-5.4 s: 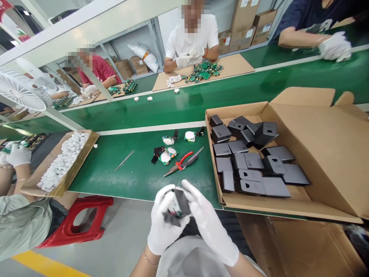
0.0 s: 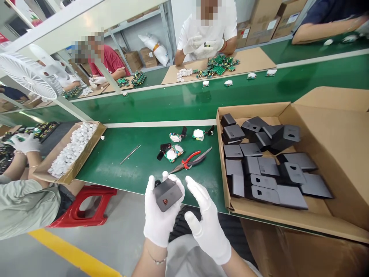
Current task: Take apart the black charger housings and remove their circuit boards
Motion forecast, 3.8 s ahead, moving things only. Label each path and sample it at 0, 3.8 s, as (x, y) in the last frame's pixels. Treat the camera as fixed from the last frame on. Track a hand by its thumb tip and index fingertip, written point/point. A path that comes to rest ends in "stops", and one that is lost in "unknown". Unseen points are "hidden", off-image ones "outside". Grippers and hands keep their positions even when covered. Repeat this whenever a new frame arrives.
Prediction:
right hand: (185, 210)/(189, 182) (228, 185)/(204, 166)

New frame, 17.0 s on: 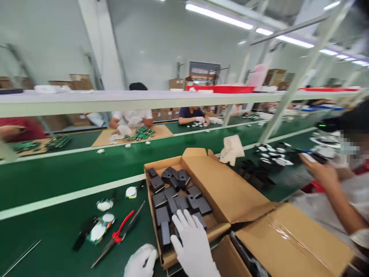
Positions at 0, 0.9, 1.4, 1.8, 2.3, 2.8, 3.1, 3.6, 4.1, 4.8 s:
black charger housing: (182, 203) (180, 212) outside (113, 269) (105, 261) stops
green circuit board with white disc: (108, 219) (108, 219) (108, 219) (108, 219) (108, 219) (104, 224) (106, 243) (133, 264) outside outside
right hand: (172, 237)/(172, 217) (183, 221)/(178, 203) unknown

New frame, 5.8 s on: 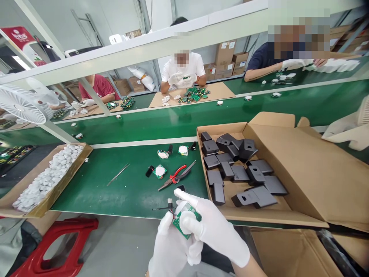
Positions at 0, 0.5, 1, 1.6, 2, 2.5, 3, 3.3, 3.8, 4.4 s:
left hand: (172, 209)/(192, 230) (170, 214)/(188, 219) (169, 216)/(190, 223) (175, 212)/(191, 224) (175, 209)/(191, 219) (173, 208)/(187, 213) (177, 213)/(190, 220) (172, 209)/(185, 206) (175, 210)/(187, 211) (175, 212)/(185, 210)
right hand: (186, 220)/(172, 192) (183, 219)/(180, 184) (185, 215)/(175, 200) (185, 213)/(176, 208) (187, 212)/(182, 185) (182, 217)/(177, 195) (180, 224)/(176, 196) (184, 217)/(181, 189) (188, 210)/(182, 192) (187, 206)/(176, 203)

